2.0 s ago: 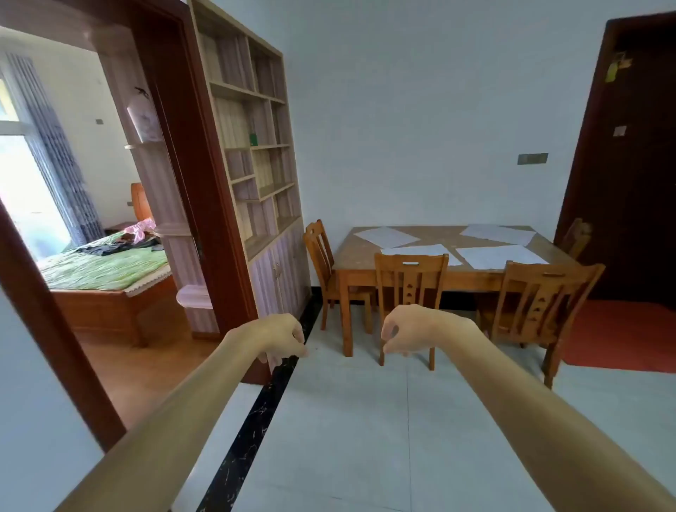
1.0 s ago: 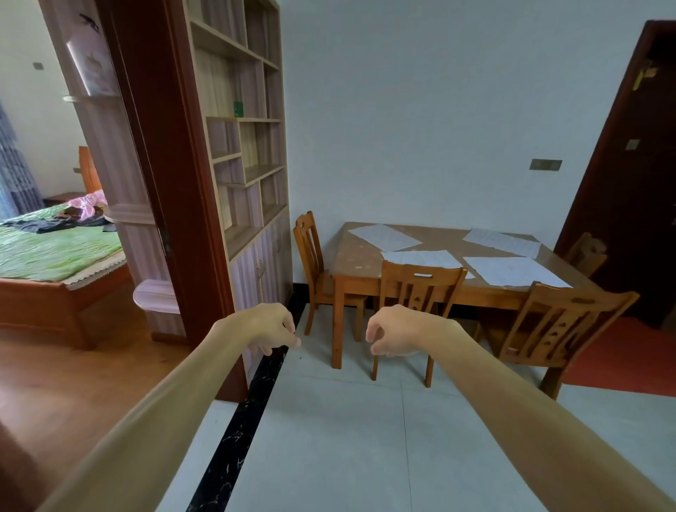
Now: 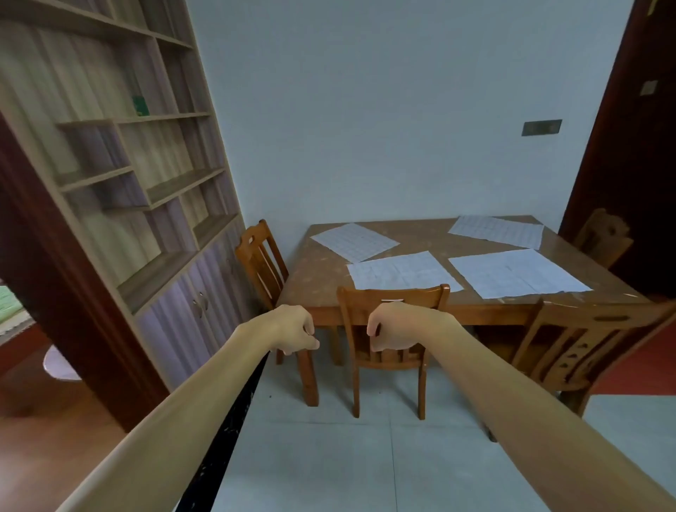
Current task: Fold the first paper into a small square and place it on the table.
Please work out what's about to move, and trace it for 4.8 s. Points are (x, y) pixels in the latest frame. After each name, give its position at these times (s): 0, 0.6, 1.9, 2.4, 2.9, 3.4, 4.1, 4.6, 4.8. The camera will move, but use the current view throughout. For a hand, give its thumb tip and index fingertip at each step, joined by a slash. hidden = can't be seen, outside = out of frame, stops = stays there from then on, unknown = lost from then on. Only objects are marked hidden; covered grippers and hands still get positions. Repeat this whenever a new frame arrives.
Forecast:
white grid-patterned paper: (401, 273) (401, 273) (401, 273) (399, 279) (377, 276) (382, 271) (403, 269) (410, 281) (409, 283)
left hand: (321, 341)/(314, 336) (332, 273)/(329, 272) (364, 254)/(363, 255) (356, 290)/(367, 282) (355, 288)/(351, 291) (341, 290)/(349, 284) (372, 267)/(367, 263) (377, 277)/(378, 278) (375, 279)/(371, 284)
right hand: (373, 342)/(373, 337) (374, 274)/(377, 273) (396, 248)/(392, 249) (378, 290)/(375, 281) (365, 299)/(363, 279) (382, 280)/(380, 278) (427, 272)/(429, 271) (436, 271)/(439, 277) (440, 270)/(443, 274)

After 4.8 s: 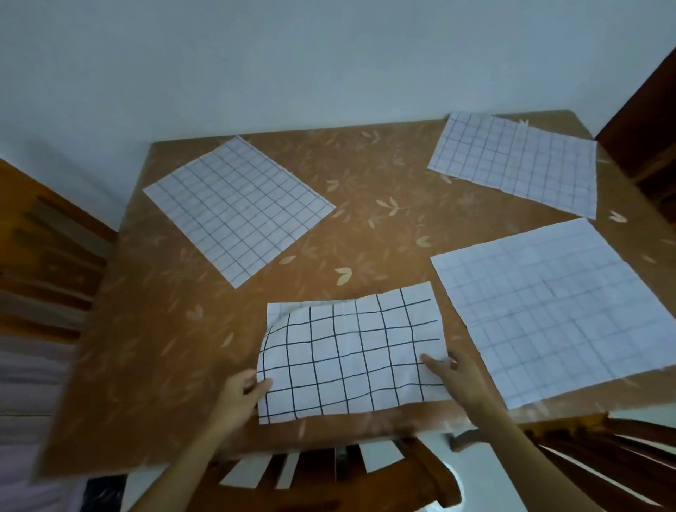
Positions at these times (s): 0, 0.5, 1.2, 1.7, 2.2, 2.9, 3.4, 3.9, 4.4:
white grid-patterned paper: (352, 355) (351, 356) (352, 355) (351, 355) (358, 361) (312, 371) (284, 376) (280, 367) (281, 366)
left hand: (271, 382)/(265, 392) (271, 398)/(268, 387) (328, 397)/(330, 374) (310, 405)/(294, 363) (326, 397)/(325, 361) (317, 413)/(318, 389) (254, 422)/(254, 402) (238, 408)/(228, 394) (243, 397)/(232, 374)
right hand: (424, 356)/(429, 351) (432, 375)/(440, 367) (400, 395)/(393, 369) (416, 385)/(422, 358) (435, 407)/(445, 421) (389, 383)/(403, 345) (362, 398)/(362, 389) (330, 361)/(334, 367) (335, 354)/(341, 342)

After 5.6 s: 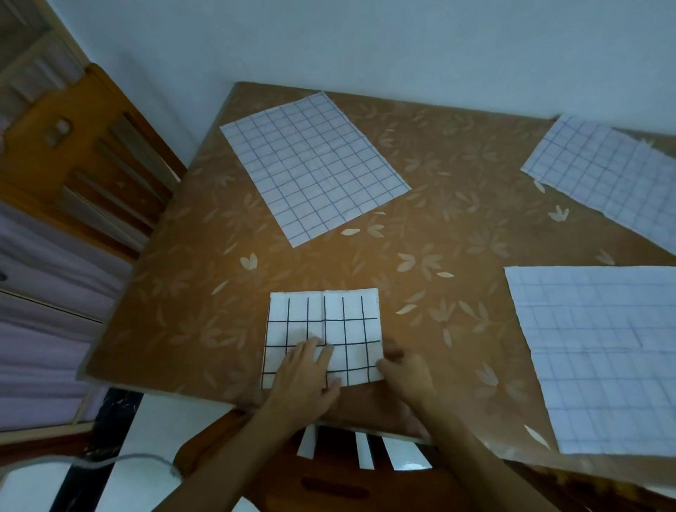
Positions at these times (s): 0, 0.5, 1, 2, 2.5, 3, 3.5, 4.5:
white grid-patterned paper: (323, 337) (341, 337) (347, 373) (351, 373) (374, 379) (350, 354) (361, 336) (354, 339)
left hand: (341, 383)/(334, 346) (310, 356)/(340, 328) (305, 347)/(329, 346) (352, 349)/(351, 347) (343, 349)/(344, 346) (348, 303)/(345, 310) (350, 341)/(345, 324) (317, 310)/(331, 320)
right hand: (380, 364)/(385, 370) (380, 327)/(376, 339) (400, 347)/(388, 329) (355, 324)/(364, 333) (377, 316)/(386, 330) (365, 354)/(360, 347) (377, 327)/(368, 313) (382, 322)/(373, 319)

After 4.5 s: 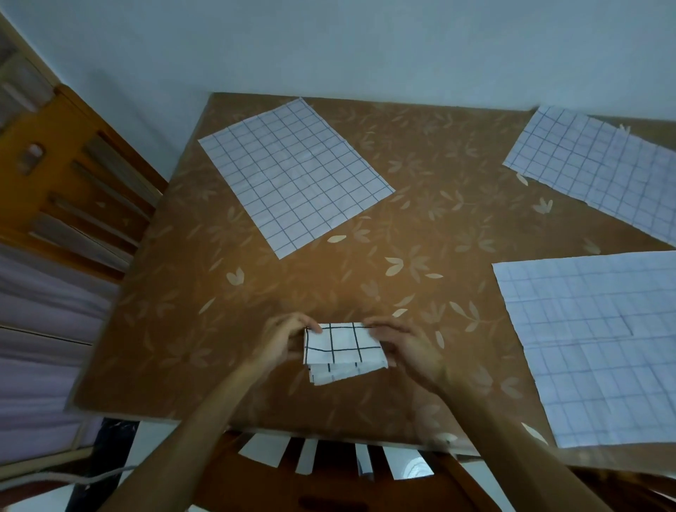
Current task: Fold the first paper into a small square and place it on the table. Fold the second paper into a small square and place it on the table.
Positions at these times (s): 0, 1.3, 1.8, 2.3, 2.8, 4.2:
white grid-patterned paper: (294, 175) (294, 175) (294, 175) (294, 175) (294, 175) (209, 232)
left hand: (305, 324)/(319, 334) (329, 375)/(329, 336) (324, 375)/(322, 336) (315, 322)/(314, 324) (297, 248)/(303, 244) (154, 287)/(159, 287)
right hand: (372, 332)/(362, 329) (355, 357)/(364, 327) (359, 365)/(368, 338) (366, 326)/(361, 317) (375, 225)/(374, 227) (242, 305)/(244, 292)

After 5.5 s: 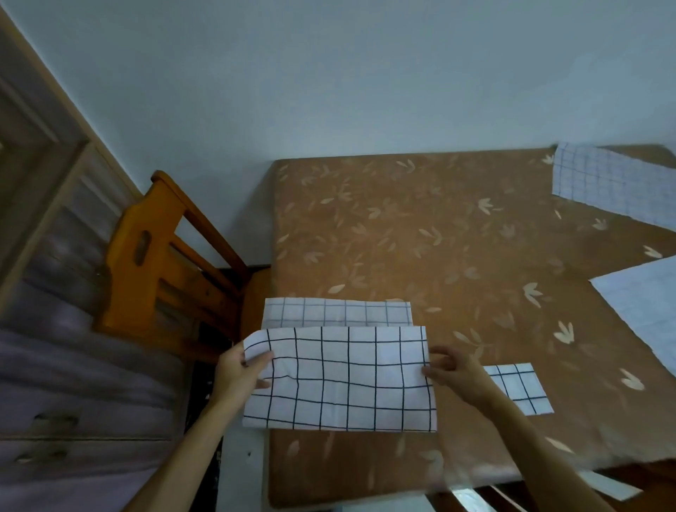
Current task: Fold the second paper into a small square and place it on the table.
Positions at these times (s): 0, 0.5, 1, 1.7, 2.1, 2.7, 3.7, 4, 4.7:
white grid-patterned paper: (340, 369) (338, 351) (339, 349) (350, 350) (366, 360) (346, 380) (324, 406) (319, 401) (324, 393)
left hand: (271, 357)/(264, 345) (280, 326)/(273, 303) (323, 380)/(320, 348) (273, 357)/(260, 367) (300, 331)/(291, 325) (316, 449)/(326, 440) (271, 434)/(263, 412) (269, 432)/(261, 407) (299, 437)/(297, 412)
right hand: (421, 370)/(427, 353) (407, 331)/(416, 322) (332, 377)/(344, 350) (421, 389)/(438, 379) (403, 422)/(409, 433) (372, 488)/(375, 479) (374, 401)/(383, 415) (369, 386)/(377, 402) (311, 433)/(319, 399)

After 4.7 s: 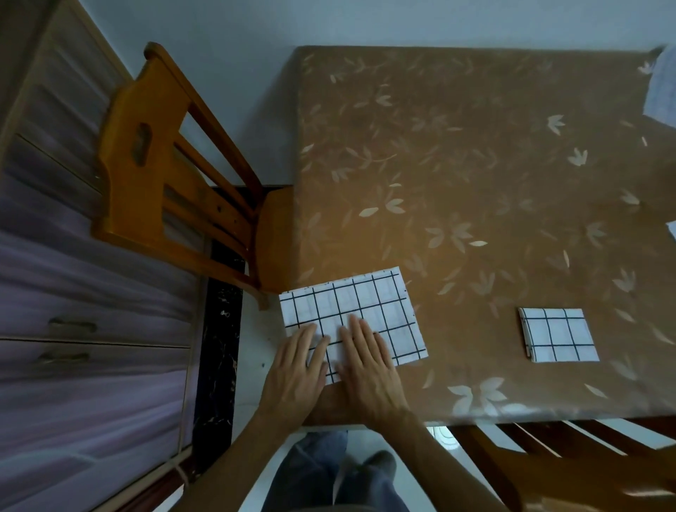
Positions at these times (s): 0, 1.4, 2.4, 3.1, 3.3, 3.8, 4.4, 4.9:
white grid-patterned paper: (353, 322) (352, 354) (367, 367) (379, 361) (377, 366) (373, 371) (370, 377) (369, 376)
left hand: (324, 362)/(321, 338) (279, 364)/(282, 353) (308, 401)/(326, 396) (335, 396)/(334, 398) (334, 393)/(335, 390) (331, 390)/(327, 387) (330, 401)/(325, 405) (323, 389)/(310, 407)
right hand: (337, 360)/(345, 328) (372, 408)/(371, 366) (408, 401)/(396, 380) (426, 380)/(412, 392) (427, 384)/(412, 402) (418, 384)/(412, 394) stops

